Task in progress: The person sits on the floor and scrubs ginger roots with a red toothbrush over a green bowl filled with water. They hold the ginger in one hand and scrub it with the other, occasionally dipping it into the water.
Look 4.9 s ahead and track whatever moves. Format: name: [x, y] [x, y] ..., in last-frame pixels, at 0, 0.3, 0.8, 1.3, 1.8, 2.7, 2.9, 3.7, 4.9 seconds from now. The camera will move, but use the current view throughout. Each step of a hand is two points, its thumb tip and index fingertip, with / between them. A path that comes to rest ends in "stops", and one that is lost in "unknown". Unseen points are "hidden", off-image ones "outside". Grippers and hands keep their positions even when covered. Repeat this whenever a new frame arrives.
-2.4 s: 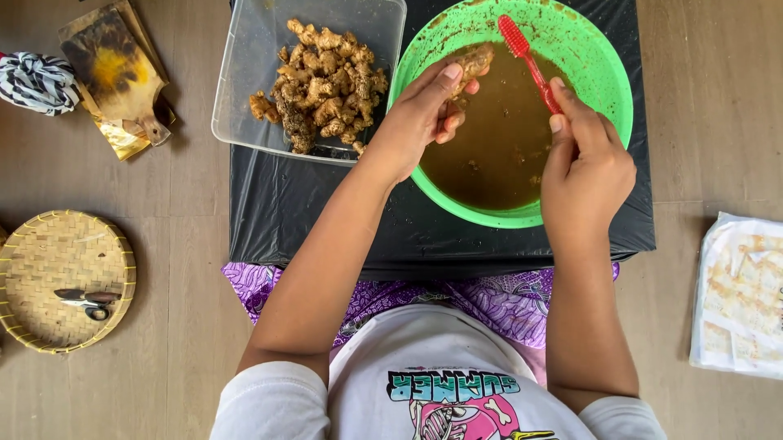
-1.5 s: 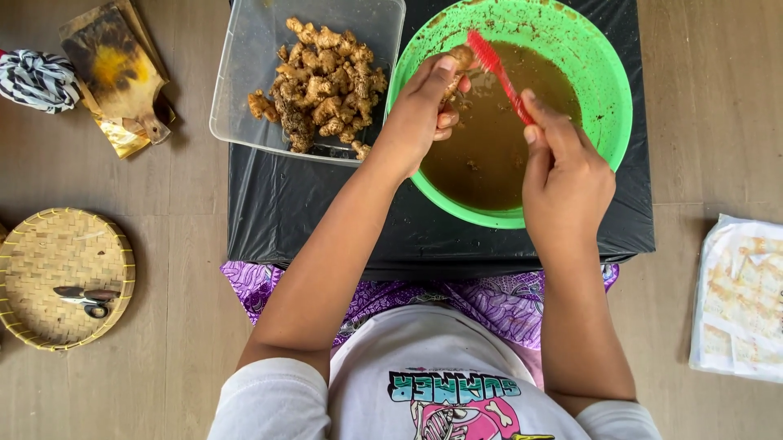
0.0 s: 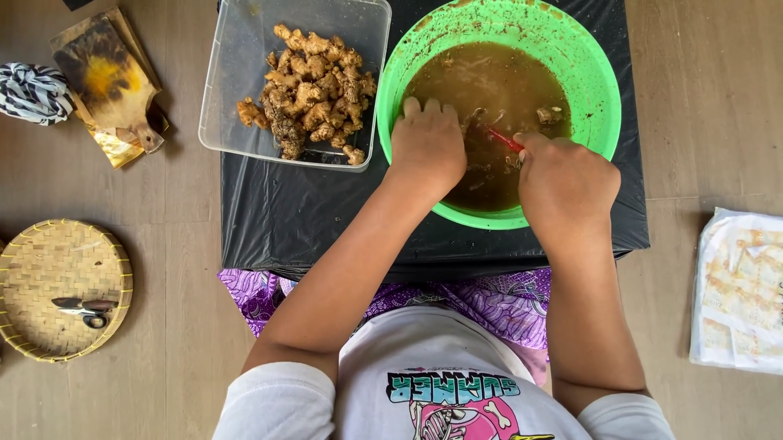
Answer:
red toothbrush: [504, 139] [517, 112] [503, 85] [516, 66] [514, 72] [506, 86] [532, 65] [505, 74] [520, 73]
knobby piece of ginger root: hidden [473, 109] [466, 77] [476, 70] [472, 68] [473, 79] [474, 74] [463, 97] [468, 75]
left hand: [445, 137]/[441, 127] [467, 123]/[461, 102] [457, 92]/[471, 72] [460, 93]/[470, 66] [456, 95]/[466, 67] [463, 96]/[475, 78] [458, 92]/[474, 67] [462, 73]/[471, 79] [469, 93]/[469, 71]
right hand: [530, 155]/[521, 147] [555, 143]/[545, 117] [538, 134]/[529, 95] [555, 118]/[544, 74] [554, 126]/[542, 84] [545, 135]/[534, 99] [563, 120]/[557, 78] [530, 132]/[527, 93] [552, 129]/[545, 86]

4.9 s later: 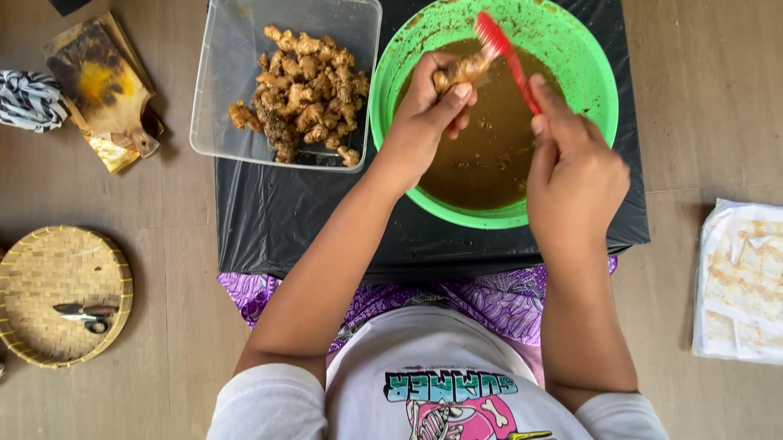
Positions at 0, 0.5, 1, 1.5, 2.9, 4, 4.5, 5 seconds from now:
red toothbrush: [516, 68] [515, 64] [508, 134] [537, 86] [500, 93] [496, 91] [514, 75] [512, 100]
knobby piece of ginger root: [464, 71] [463, 83] [468, 81] [473, 78] [462, 94] [461, 89] [464, 85] [454, 70]
left hand: [465, 89]/[465, 66] [460, 92]/[476, 75] [451, 132]/[458, 123] [479, 103]/[482, 94] [464, 113]/[457, 80] [464, 109]/[459, 83] [462, 107]/[457, 84] [458, 95]/[444, 68]
right hand: [549, 125]/[542, 82] [544, 119]/[536, 79] [539, 156]/[527, 138] [569, 136]/[563, 97] [534, 131]/[521, 101] [525, 129]/[515, 98] [543, 120]/[533, 87] [532, 166]/[531, 118]

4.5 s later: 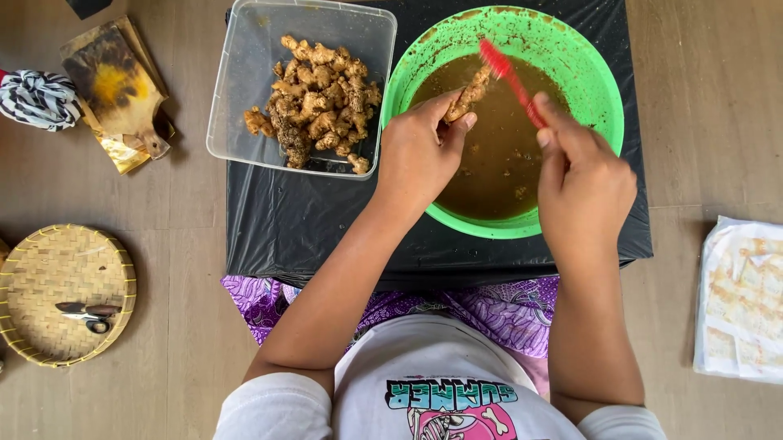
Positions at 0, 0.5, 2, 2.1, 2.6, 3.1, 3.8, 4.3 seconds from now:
red toothbrush: [517, 87] [516, 110] [489, 80] [505, 75] [506, 98] [525, 115] [487, 111] [481, 88]
knobby piece of ginger root: [469, 95] [460, 80] [464, 86] [463, 83] [469, 99] [463, 97] [454, 94] [456, 98]
left hand: [467, 117]/[461, 94] [463, 105]/[449, 78] [461, 114]/[458, 80] [463, 109]/[454, 82] [469, 120]/[461, 99] [441, 146]/[443, 135] [461, 110]/[451, 91] [463, 108]/[453, 93]
right hand: [546, 130]/[537, 99] [536, 175]/[534, 128] [505, 148]/[505, 96] [521, 144]/[522, 94] [526, 140]/[519, 108] [550, 153]/[538, 123] [497, 182]/[501, 132] [493, 164]/[503, 108]

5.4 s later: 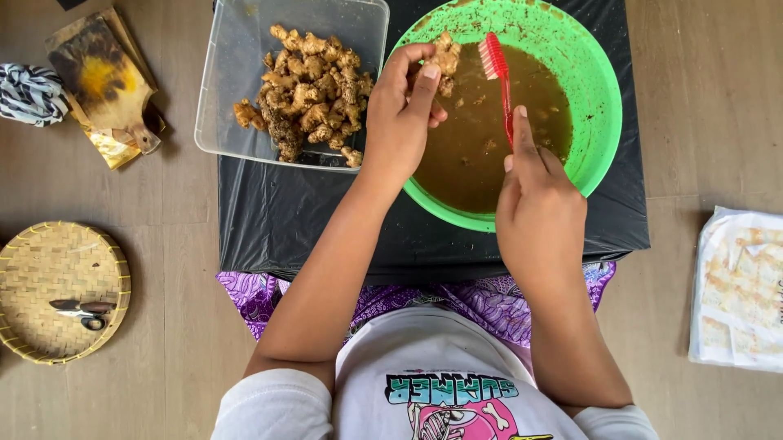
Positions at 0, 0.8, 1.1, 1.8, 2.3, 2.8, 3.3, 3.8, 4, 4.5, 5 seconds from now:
red toothbrush: [505, 93] [479, 110] [496, 112] [531, 121] [519, 119] [502, 115] [515, 148] [552, 108] [518, 115] [531, 121] [524, 110]
knobby piece of ginger root: [443, 61] [448, 64] [461, 84] [464, 92] [465, 89] [467, 92] [472, 91] [476, 90] [477, 80] [460, 66] [464, 70]
left hand: [431, 71]/[436, 53] [424, 82]/[446, 53] [431, 85]/[456, 69] [437, 97]/[461, 80] [438, 104]/[462, 78] [433, 102]/[463, 83] [434, 147]/[438, 135] [464, 113]/[474, 72] [467, 104]/[473, 62] [452, 90]/[455, 49] [458, 92]/[460, 54]
right hand: [517, 173]/[520, 116] [534, 178]/[508, 117] [559, 151]/[526, 108] [593, 143]/[561, 116] [578, 146]/[547, 116] [569, 146]/[532, 112] [568, 166]/[543, 142] [601, 152]/[583, 117] [573, 162]/[549, 120] [585, 153]/[563, 122] [578, 141]/[557, 107]

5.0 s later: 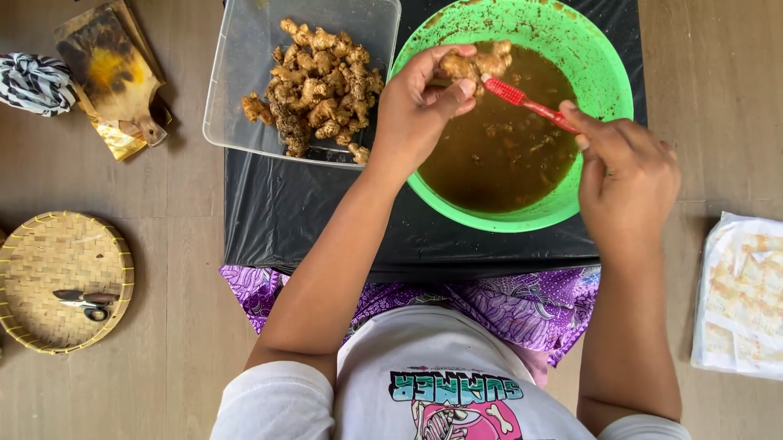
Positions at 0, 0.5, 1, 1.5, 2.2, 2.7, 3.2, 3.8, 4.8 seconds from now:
red toothbrush: [536, 108] [539, 104] [547, 108] [559, 104] [543, 68] [497, 59] [509, 84] [512, 92] [524, 89]
knobby piece of ginger root: [476, 66] [478, 68] [479, 68] [472, 91] [509, 82] [498, 83] [481, 77] [469, 62] [477, 87]
left hand: [469, 89]/[472, 49] [470, 92]/[475, 55] [467, 94]/[474, 56] [473, 108]/[473, 88] [513, 113]/[500, 82] [494, 115]/[487, 116] [478, 90]/[503, 73] [473, 81]/[470, 61] [470, 103]/[481, 69]
right hand: [591, 140]/[570, 105] [594, 130]/[571, 101] [601, 129]/[581, 105] [611, 138]/[591, 108] [515, 111]/[520, 106] [514, 108]/[522, 92] [532, 113]/[538, 112] [543, 158]/[530, 115] [547, 136]/[549, 99]

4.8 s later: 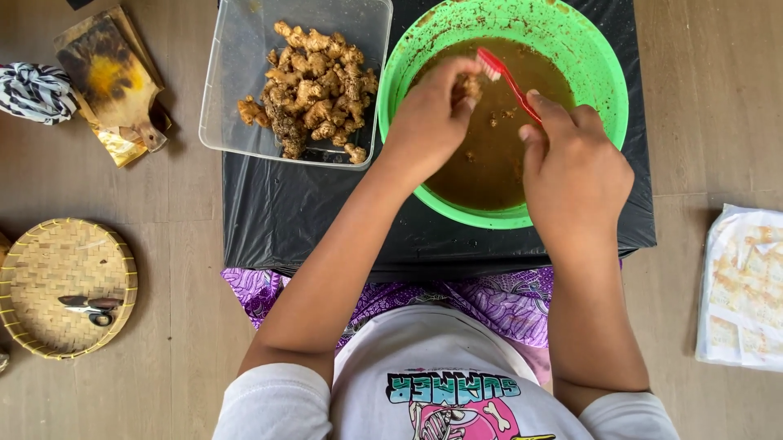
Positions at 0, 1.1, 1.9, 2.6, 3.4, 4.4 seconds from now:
red toothbrush: [514, 88] [510, 105] [510, 110] [507, 103] [477, 100] [514, 56]
knobby piece of ginger root: [469, 87] [470, 86] [462, 82] [464, 76] [445, 66] [464, 68]
left hand: [462, 103]/[472, 69] [472, 97]/[464, 73] [443, 73]/[470, 64] [454, 87]/[476, 76] [446, 78]/[451, 58] [456, 83]/[465, 62]
right hand: [537, 134]/[539, 98] [540, 149]/[529, 122] [538, 157]/[527, 126] [538, 150]/[528, 116] [504, 153]/[500, 117] [529, 115]/[533, 77]

